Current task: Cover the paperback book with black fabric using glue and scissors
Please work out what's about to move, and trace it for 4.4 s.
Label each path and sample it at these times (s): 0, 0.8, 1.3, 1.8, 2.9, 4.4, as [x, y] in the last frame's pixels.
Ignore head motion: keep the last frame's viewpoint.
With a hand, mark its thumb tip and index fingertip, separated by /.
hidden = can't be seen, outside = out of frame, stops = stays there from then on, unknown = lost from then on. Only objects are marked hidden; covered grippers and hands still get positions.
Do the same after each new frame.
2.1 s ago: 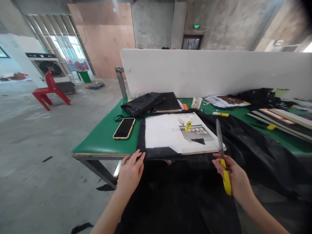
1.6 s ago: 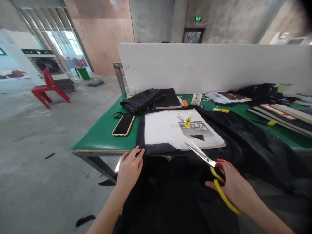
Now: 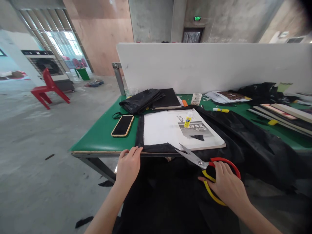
red and yellow scissors: [209, 168] [204, 168] [203, 167] [203, 168] stops
right hand: [203, 175]/[214, 163] [199, 173]/[208, 162] [198, 172]/[208, 162] [200, 173]/[208, 165] [200, 174]/[207, 169] [196, 174]/[206, 170]

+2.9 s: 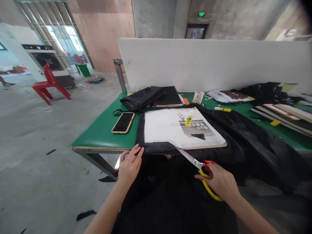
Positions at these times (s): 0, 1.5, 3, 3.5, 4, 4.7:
red and yellow scissors: [203, 169] [202, 168] [216, 162] [249, 155] [225, 155] [200, 156]
right hand: [199, 173]/[207, 168] [196, 172]/[207, 168] [207, 162]/[209, 162] [227, 154]/[226, 153] unknown

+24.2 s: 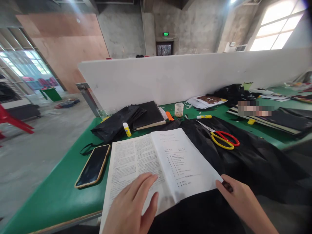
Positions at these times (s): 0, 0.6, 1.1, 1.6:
left hand: [153, 197]/[157, 179] [173, 158]/[170, 146] [170, 157]/[170, 148] [170, 157]/[170, 148]
right hand: [216, 181]/[224, 191] [234, 171]/[235, 177] [224, 181]/[224, 188] [225, 142]/[228, 138]

